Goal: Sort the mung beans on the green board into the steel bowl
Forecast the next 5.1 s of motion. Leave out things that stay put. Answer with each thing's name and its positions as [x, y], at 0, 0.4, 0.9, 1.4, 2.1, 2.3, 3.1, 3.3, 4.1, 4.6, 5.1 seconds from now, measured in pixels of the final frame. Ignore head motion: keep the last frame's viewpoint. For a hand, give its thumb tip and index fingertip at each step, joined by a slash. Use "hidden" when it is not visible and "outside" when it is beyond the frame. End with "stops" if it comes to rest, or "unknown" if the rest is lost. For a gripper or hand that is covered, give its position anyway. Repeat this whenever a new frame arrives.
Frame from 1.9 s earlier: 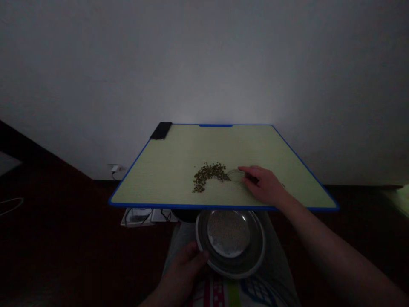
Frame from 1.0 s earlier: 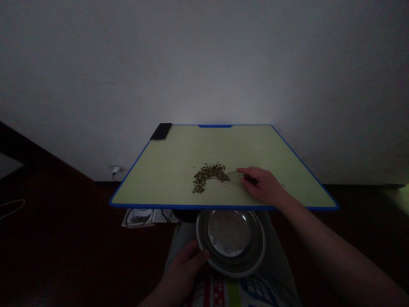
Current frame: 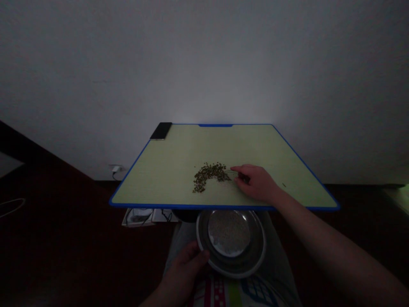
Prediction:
clear plastic protractor: [231, 176] [232, 176] [231, 175] [228, 173] [221, 172] [221, 174] [231, 180] [243, 182] [222, 188] [218, 195] [221, 199]
right hand: [238, 179]/[229, 170] [240, 179]/[232, 170] [238, 178]/[230, 169] [236, 176]/[228, 168] [230, 175]/[221, 166] [229, 177]/[219, 169] [241, 181]/[231, 173] [251, 183]/[244, 174] [232, 189]/[224, 179] [228, 195]/[218, 186] [230, 199]/[219, 191]

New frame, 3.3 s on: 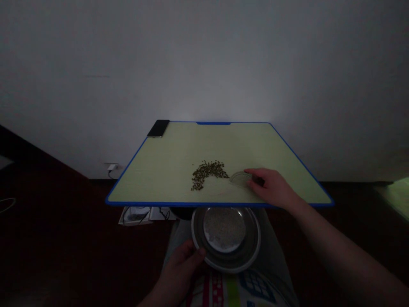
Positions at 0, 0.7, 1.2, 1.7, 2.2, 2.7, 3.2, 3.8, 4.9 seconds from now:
clear plastic protractor: [240, 179] [220, 185] [216, 193] [219, 197] [229, 188] [222, 199] [217, 185] [213, 183] [213, 183]
steel bowl with white grains: [226, 237] [221, 236] [222, 236] [222, 236] [222, 236] [222, 236] [217, 233] stops
right hand: [249, 180]/[242, 172] [230, 186]/[222, 176] [226, 192]/[216, 184] [228, 197]/[217, 188] [241, 189]/[232, 180] [233, 198]/[223, 189] [228, 185]/[221, 176] [223, 185]/[215, 175] [223, 185]/[215, 175]

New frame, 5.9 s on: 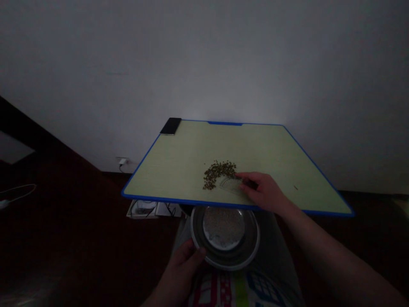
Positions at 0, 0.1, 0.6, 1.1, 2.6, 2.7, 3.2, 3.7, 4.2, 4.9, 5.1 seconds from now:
clear plastic protractor: [230, 185] [227, 184] [225, 183] [223, 184] [210, 180] [209, 182] [211, 192] [219, 198] [248, 201] [255, 195] [255, 195]
steel bowl with white grains: [225, 235] [226, 235] [227, 235] [225, 234] [223, 233] [223, 233] [222, 234] [223, 234] [248, 236] [266, 231] [264, 222]
left hand: [207, 246]/[212, 242] [207, 246]/[212, 242] [207, 246]/[212, 239] [206, 247]/[211, 242] [206, 246]/[212, 241] [206, 246]/[211, 241] [206, 246]/[211, 241] [206, 247]/[211, 241] [226, 238]/[227, 236] [249, 229]/[245, 228] [244, 217]/[245, 215]
right hand: [240, 185]/[232, 176] [239, 185]/[231, 176] [235, 186]/[227, 175] [233, 186]/[224, 176] [220, 183]/[211, 174] [219, 183]/[209, 175] [221, 190]/[209, 183] [228, 198]/[217, 190] [257, 201]/[246, 192] [266, 197]/[256, 188] [266, 197]/[255, 188]

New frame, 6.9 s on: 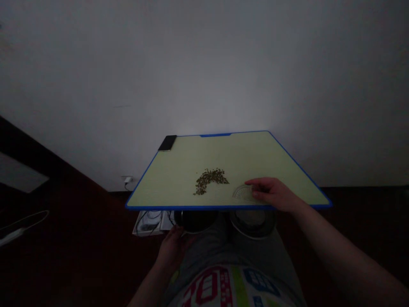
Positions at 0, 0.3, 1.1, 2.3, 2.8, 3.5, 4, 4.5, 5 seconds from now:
clear plastic protractor: [243, 192] [243, 190] [243, 179] [236, 174] [234, 174] [231, 170] [231, 172] [234, 174] [236, 174]
steel bowl with mung beans: hidden [192, 219] [197, 230] [208, 236] stops
right hand: [251, 195]/[243, 185] [251, 192]/[243, 184] [249, 181]/[243, 173] [244, 176]/[240, 170] [241, 175]/[237, 171] [238, 171]/[232, 166] [238, 172]/[232, 167] [242, 173]/[236, 169] [245, 174]/[238, 171]

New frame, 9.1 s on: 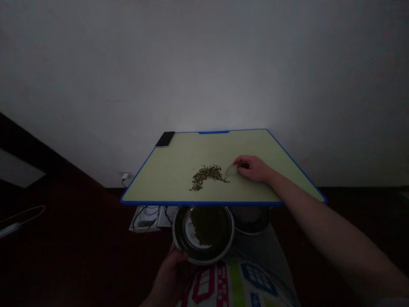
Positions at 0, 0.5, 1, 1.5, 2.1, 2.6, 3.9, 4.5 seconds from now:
clear plastic protractor: [231, 171] [231, 171] [230, 171] [229, 172] [230, 173] [229, 172] [228, 180] [220, 190]
right hand: [239, 170]/[233, 167] [239, 171]/[234, 168] [238, 170]/[232, 166] [238, 172]/[232, 168] [238, 172]/[232, 168] [237, 172]/[231, 168] [235, 181]/[230, 176] [227, 191]/[223, 186]

